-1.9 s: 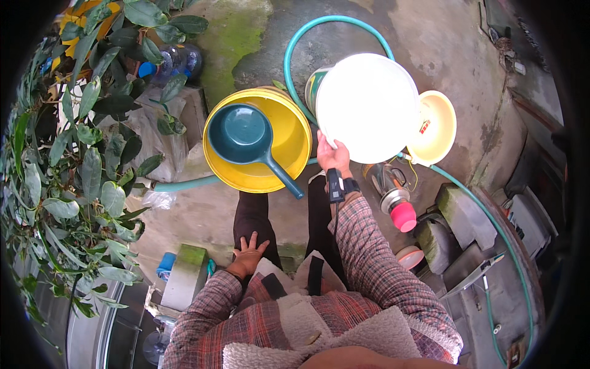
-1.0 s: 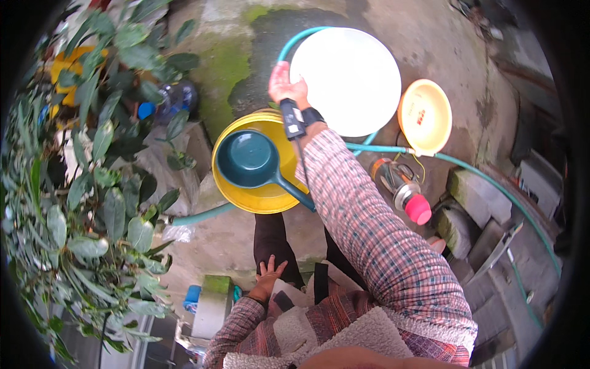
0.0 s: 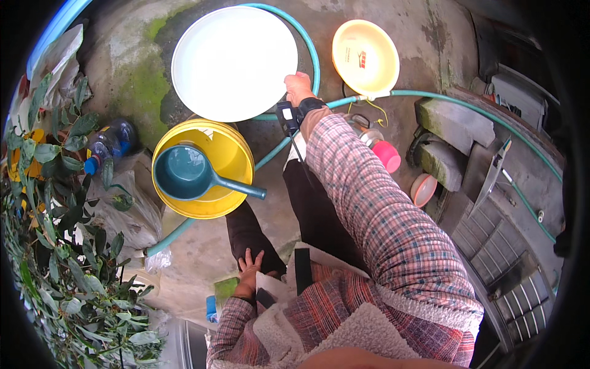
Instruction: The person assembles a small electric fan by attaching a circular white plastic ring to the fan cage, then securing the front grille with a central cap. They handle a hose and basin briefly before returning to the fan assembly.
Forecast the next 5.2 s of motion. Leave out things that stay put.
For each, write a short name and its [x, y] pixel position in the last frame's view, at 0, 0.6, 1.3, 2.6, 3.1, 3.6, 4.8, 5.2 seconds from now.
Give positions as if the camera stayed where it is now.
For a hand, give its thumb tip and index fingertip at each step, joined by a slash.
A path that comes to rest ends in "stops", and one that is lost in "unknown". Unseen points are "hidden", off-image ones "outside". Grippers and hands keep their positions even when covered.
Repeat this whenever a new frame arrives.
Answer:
orange plastic basin: [365, 58] [362, 59] [385, 62] [339, 58] stops
left hand: [275, 276]/[262, 250] [272, 281]/[274, 258] [268, 275]/[272, 254] [256, 269]/[250, 260] [263, 297]/[260, 293] [267, 298]/[262, 292] [302, 287]/[298, 284] [272, 307]/[268, 304]
right hand: [284, 75]/[291, 69] [342, 90]/[343, 86] [402, 67]/[403, 62] [398, 229]/[396, 229] [383, 228]/[381, 223] [390, 224]/[389, 219] [350, 197]/[352, 197] [245, 275]/[254, 271]

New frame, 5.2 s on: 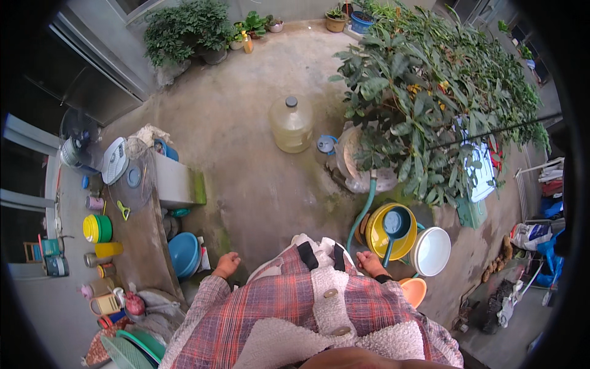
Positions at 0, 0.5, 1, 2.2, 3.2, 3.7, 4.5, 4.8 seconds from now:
left hand: [240, 258]/[237, 253] [176, 125]/[177, 116] [166, 73]/[168, 69] [214, 49]/[215, 50] [248, 28]/[248, 32] [261, 26]/[258, 30] [275, 28]/[272, 29] [277, 28]/[274, 30]
right hand: [358, 254]/[358, 260] [333, 196]/[337, 207] [305, 122]/[307, 130] [289, 71]/[289, 75] [297, 28]/[297, 31] [303, 23]/[304, 25] [290, 29]/[290, 31] [286, 32]/[288, 35]

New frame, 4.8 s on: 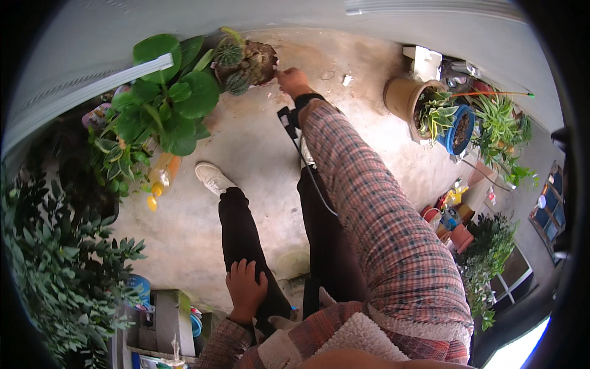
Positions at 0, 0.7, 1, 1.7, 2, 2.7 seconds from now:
potted cactus: [247, 64] [247, 64] [247, 64] [247, 64] [249, 64] [269, 60]
red wrapper scrap: hidden [294, 58] [300, 57] [279, 79] [279, 79] hidden
right hand: [277, 74]/[281, 77] [294, 67]/[300, 69] [304, 66]/[309, 71] [259, 115]/[259, 111] [233, 104]/[229, 102] [280, 85]/[270, 79]

